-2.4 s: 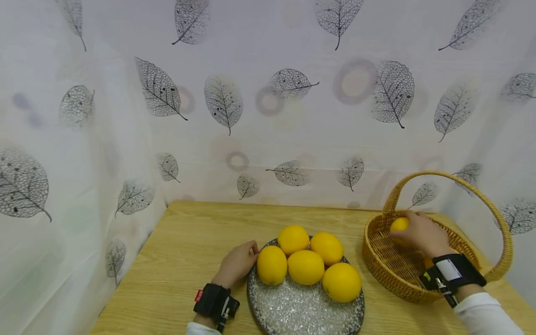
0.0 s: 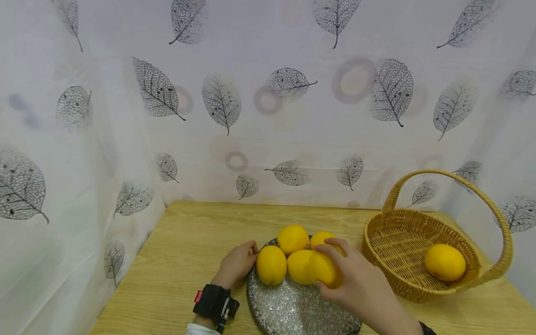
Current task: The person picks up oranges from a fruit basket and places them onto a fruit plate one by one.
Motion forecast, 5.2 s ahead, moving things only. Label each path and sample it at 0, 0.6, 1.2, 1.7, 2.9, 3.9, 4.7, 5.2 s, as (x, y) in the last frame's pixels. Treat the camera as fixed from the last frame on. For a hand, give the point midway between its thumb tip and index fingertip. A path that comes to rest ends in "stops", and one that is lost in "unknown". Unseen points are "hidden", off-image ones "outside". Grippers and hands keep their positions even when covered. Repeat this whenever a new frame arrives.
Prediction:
yellow orange: (325, 267) (293, 300) (285, 303) stops
right hand: (315, 267) (283, 303) (273, 311) (272, 309) (271, 307) (272, 308) (293, 283) (333, 244)

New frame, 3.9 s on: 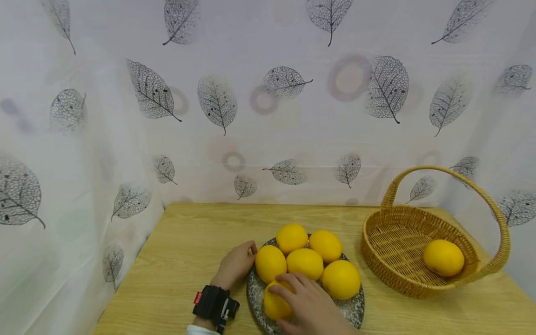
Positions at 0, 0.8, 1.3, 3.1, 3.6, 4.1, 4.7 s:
right hand: (271, 308) (292, 283) (332, 242) (421, 257) unknown

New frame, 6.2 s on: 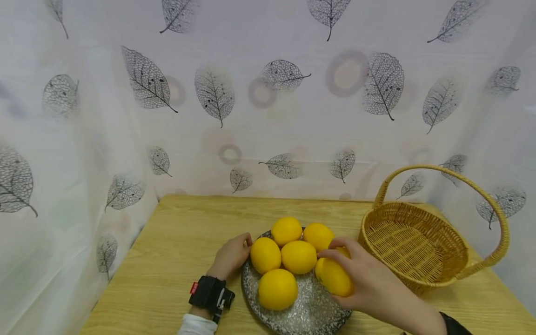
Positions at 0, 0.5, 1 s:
yellow orange: (338, 273) (313, 297) (314, 300)
right hand: (325, 278) (298, 302) (300, 306)

